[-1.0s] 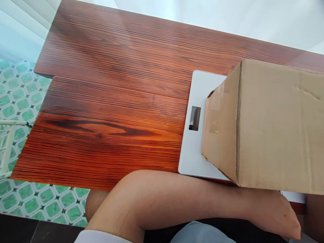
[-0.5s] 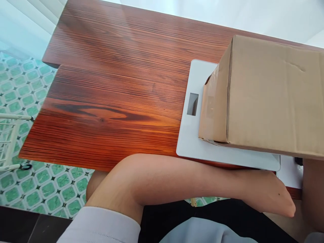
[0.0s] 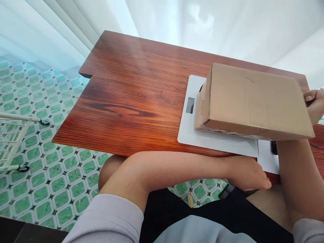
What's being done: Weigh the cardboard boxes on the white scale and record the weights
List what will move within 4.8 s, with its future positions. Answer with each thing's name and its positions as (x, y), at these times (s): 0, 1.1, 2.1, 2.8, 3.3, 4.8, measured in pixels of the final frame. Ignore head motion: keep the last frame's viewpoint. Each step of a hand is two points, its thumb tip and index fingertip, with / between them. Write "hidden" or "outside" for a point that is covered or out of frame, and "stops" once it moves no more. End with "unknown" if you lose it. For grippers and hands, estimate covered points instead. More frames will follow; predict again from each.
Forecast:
black and silver pen: (274, 145) (274, 145) (282, 136) outside outside outside
left hand: (256, 180)/(256, 185) (250, 180)/(263, 178) (284, 191)/(283, 191) (276, 188)/(286, 188) (277, 186)/(282, 186) (274, 186)/(285, 187)

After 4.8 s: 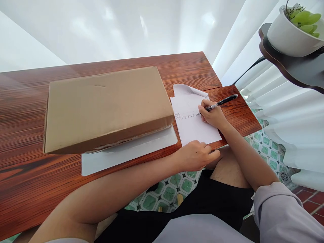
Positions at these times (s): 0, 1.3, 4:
brown cardboard box: (108, 110) (108, 110) outside
black and silver pen: (218, 105) (202, 120) (203, 119)
left hand: (206, 158)/(213, 154) (208, 155)/(218, 156) outside
right hand: (198, 107)/(205, 112) (204, 108)/(194, 105) outside

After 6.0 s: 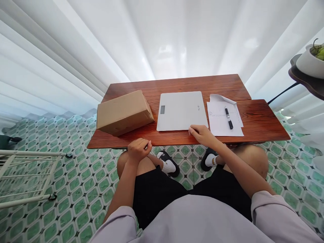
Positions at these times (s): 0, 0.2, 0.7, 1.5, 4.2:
brown cardboard box: (125, 113) (125, 113) (125, 113) (125, 113) (186, 101)
left hand: (149, 142)/(146, 149) (149, 142)/(146, 149) (144, 141)/(142, 150) (100, 120)/(103, 116) (165, 102)/(167, 99)
right hand: (189, 128)/(193, 136) (188, 130)/(192, 137) (178, 130)/(182, 136) unknown

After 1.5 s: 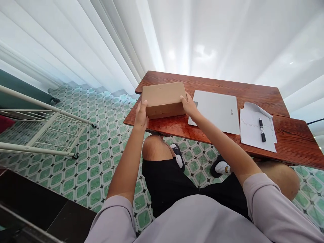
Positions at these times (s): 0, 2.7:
brown cardboard box: (164, 99) (226, 101)
left hand: (146, 100)/(146, 97) (208, 98)/(206, 96)

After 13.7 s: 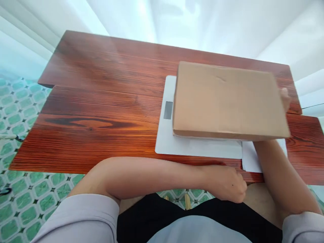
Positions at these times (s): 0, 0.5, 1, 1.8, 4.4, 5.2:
brown cardboard box: (228, 101) (228, 101) (228, 101) (227, 113) (71, 130) hidden
left hand: (236, 189)/(230, 192) (236, 188)/(226, 184) (230, 196)/(223, 193) (190, 116)/(178, 90) unknown

